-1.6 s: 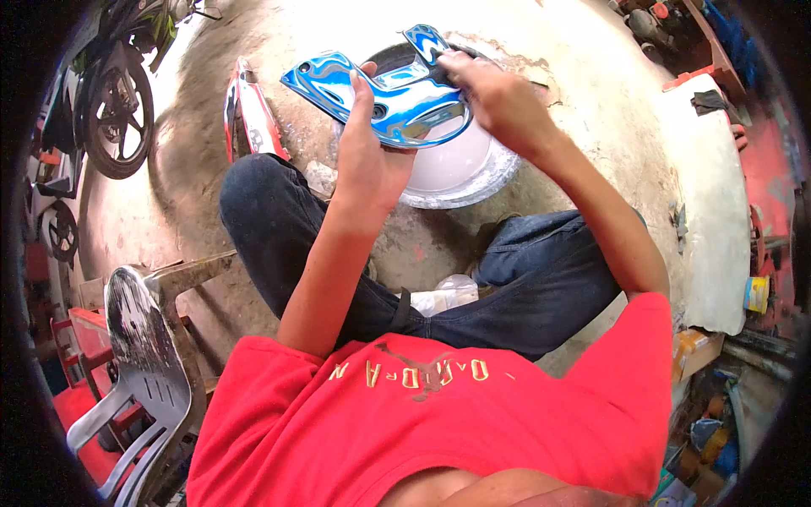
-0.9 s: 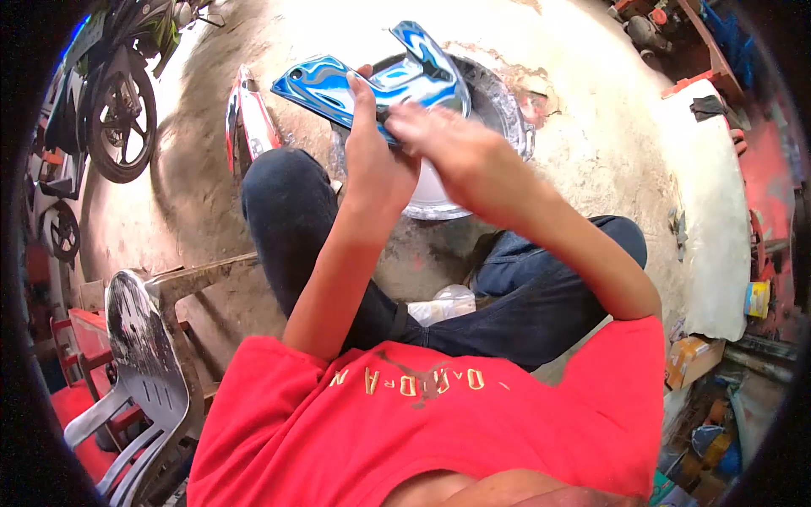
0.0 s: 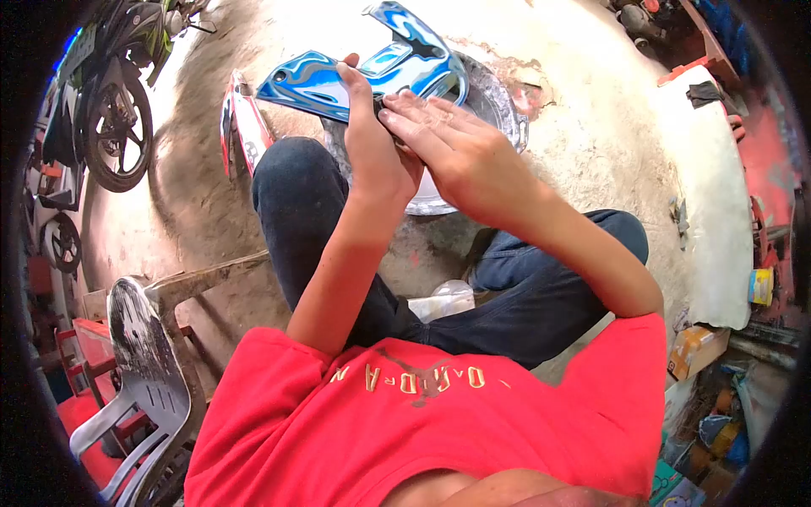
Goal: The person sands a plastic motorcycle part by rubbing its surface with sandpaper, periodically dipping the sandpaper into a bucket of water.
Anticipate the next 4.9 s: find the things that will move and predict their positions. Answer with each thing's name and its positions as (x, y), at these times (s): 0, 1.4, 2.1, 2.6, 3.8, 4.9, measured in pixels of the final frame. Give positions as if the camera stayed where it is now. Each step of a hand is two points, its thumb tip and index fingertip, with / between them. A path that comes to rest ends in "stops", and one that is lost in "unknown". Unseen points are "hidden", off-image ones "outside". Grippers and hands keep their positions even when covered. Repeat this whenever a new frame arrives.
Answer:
blue and white plastic motorcycle cover: (387, 84) (391, 95) (398, 93) (398, 99) (385, 101) (392, 99)
small dark piece of sandpaper: (379, 109) hidden (370, 124) (440, 78) (408, 91) hidden
left hand: (346, 75)/(365, 58) (340, 69)/(372, 52) (347, 79)/(362, 61) (360, 79)/(373, 61) (331, 74)/(370, 65) (306, 88)/(363, 65)
right hand: (429, 136)/(389, 113) (458, 111)/(421, 83) (435, 132)/(394, 109) (476, 90)/(443, 63) (449, 118)/(416, 94) (480, 85)/(457, 58)

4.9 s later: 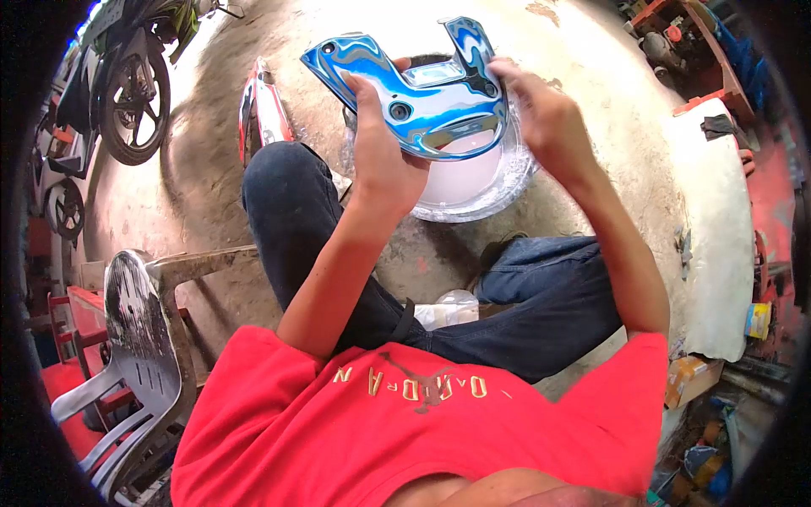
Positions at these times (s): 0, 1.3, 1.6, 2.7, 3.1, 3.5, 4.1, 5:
blue and white plastic motorcycle cover: (431, 101) (441, 106) (436, 104) (437, 99) (446, 95) (434, 100) (417, 96) (383, 79)
small dark piece of sandpaper: hidden hidden hidden (424, 114) (440, 94) (492, 85) (465, 102) (418, 134)
left hand: (348, 78)/(405, 64) (364, 78)/(415, 73) (359, 76)/(411, 69) (380, 72)/(427, 60) (402, 73)/(444, 53) (357, 72)/(406, 51) (362, 73)/(391, 63) (339, 73)/(351, 53)
right hand: (515, 99)/(496, 69) (514, 101)/(498, 74) (506, 108)/(485, 79) (476, 138)/(442, 106) (480, 137)/(454, 97) (498, 118)/(482, 86) (505, 109)/(485, 81) (455, 176)/(428, 142)

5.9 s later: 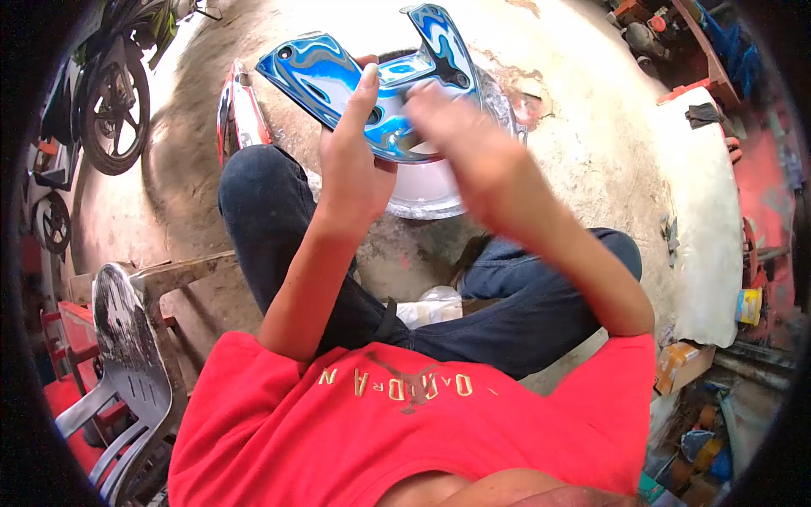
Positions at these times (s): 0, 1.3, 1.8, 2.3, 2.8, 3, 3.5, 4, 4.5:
blue and white plastic motorcycle cover: (400, 99) (373, 88) (369, 89) (370, 89) (367, 89) (363, 91) (356, 90) (353, 91) (349, 93)
small dark piece of sandpaper: hidden (453, 64) (449, 66) (416, 92) (378, 126) (362, 141) hidden hidden hidden
left hand: (373, 86)/(379, 63) (315, 69)/(339, 51) (314, 75)/(337, 57) (314, 76)/(335, 57) (318, 75)/(335, 57) (321, 77)/(335, 59) (315, 74)/(326, 56) (311, 77)/(320, 57) (304, 82)/(314, 64)
right hand: (449, 140)/(417, 105) (475, 113)/(455, 79) (477, 103)/(457, 72) (467, 116)/(449, 83) (443, 128)/(425, 94) (410, 175)/(379, 152) (414, 180)/(388, 155) (426, 162)/(402, 140) (403, 180)/(380, 153)

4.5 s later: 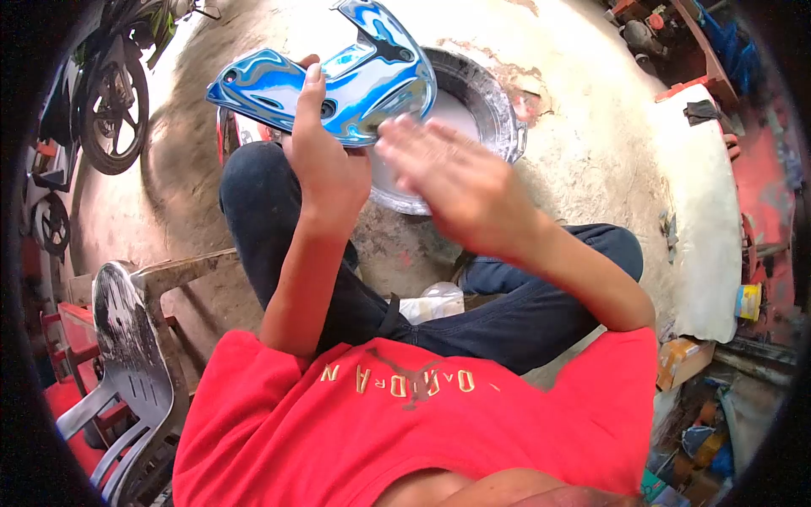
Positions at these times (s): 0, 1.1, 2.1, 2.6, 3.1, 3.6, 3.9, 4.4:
blue and white plastic motorcycle cover: (355, 86) (352, 83) (356, 86) (376, 85) (388, 98) (422, 107) (418, 118) (386, 127)
small dark piece of sandpaper: hidden hidden hidden (459, 46) (466, 59) (470, 68) (461, 85) hidden
left hand: (311, 75)/(320, 58) (309, 69)/(315, 50) (311, 75)/(317, 61) (335, 71)/(338, 53) (358, 71)/(363, 52) (385, 78)/(403, 59) (381, 94)/(398, 81) (351, 111)/(372, 101)
right hand: (410, 172)/(388, 144) (439, 128)/(420, 102) (442, 129)/(425, 98) (488, 65)/(475, 37) (439, 103)/(418, 75) (481, 97)/(463, 66) (475, 113)/(458, 82) (433, 155)/(404, 132)

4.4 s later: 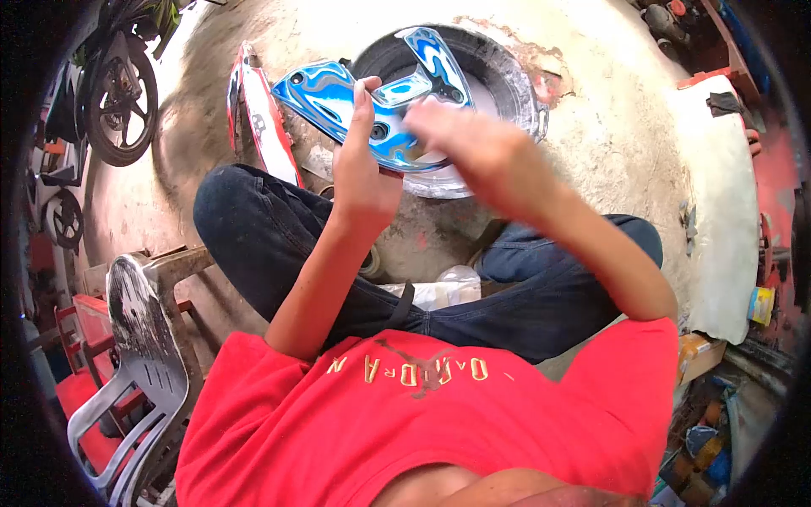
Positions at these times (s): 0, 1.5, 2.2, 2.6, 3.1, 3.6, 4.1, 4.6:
blue and white plastic motorcycle cover: (398, 114) (388, 104) (394, 108) (399, 113) (400, 107) (396, 104) (404, 98) (400, 110)
small dark piece of sandpaper: hidden (378, 133) hidden hidden hidden (405, 111) hidden hidden
left hand: (359, 98)/(382, 86) (352, 94)/(373, 77) (332, 93)/(379, 74) (334, 97)/(386, 72) (335, 86)/(383, 69) (360, 83)/(385, 64) (380, 87)/(372, 65) (409, 127)/(403, 105)
right hand: (448, 145)/(417, 120) (427, 160)/(394, 141) (448, 124)/(422, 97) (456, 123)/(427, 95) (464, 110)/(438, 82) (451, 140)/(416, 116) (511, 60)/(503, 52) (446, 153)/(448, 149)

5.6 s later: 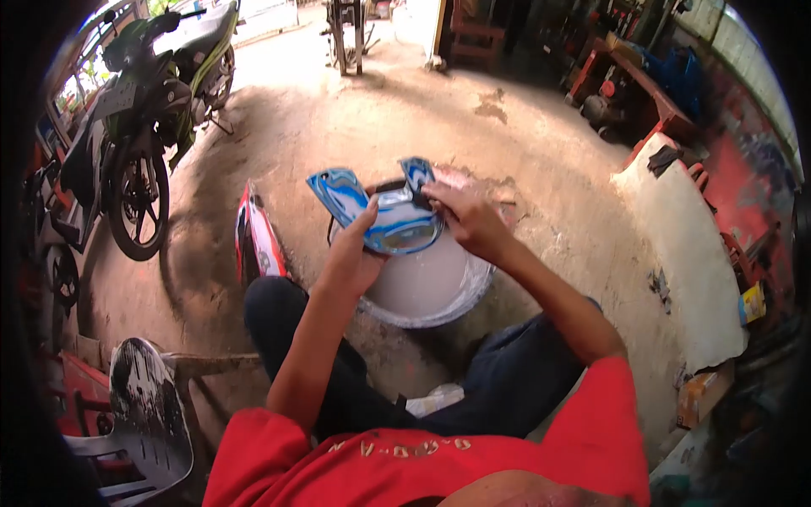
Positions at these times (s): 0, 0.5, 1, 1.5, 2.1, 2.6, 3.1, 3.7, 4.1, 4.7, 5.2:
blue and white plastic motorcycle cover: (395, 215) (390, 208) (383, 211) (384, 226) (379, 229) (381, 222) (394, 227) (387, 227) stops
small dark piece of sandpaper: (423, 198) (409, 205) (393, 214) (430, 175) hidden hidden (424, 202) (394, 222) (372, 237) (374, 239) hidden
left hand: (372, 204)/(374, 188) (368, 204)/(368, 185) (356, 189)/(372, 185) (347, 193)/(369, 194) (334, 202)/(360, 203) (349, 209)/(370, 205) (353, 214)/(372, 205) stops
right hand: (440, 211)/(427, 192) (441, 195)/(423, 178) (425, 225)/(396, 211) (449, 197)/(428, 177) (438, 207)/(419, 195) (414, 254)/(385, 237) (435, 218)/(421, 197) (427, 222)/(412, 204) (412, 250)/(381, 232) (415, 256)/(387, 237) (425, 228)/(405, 209)

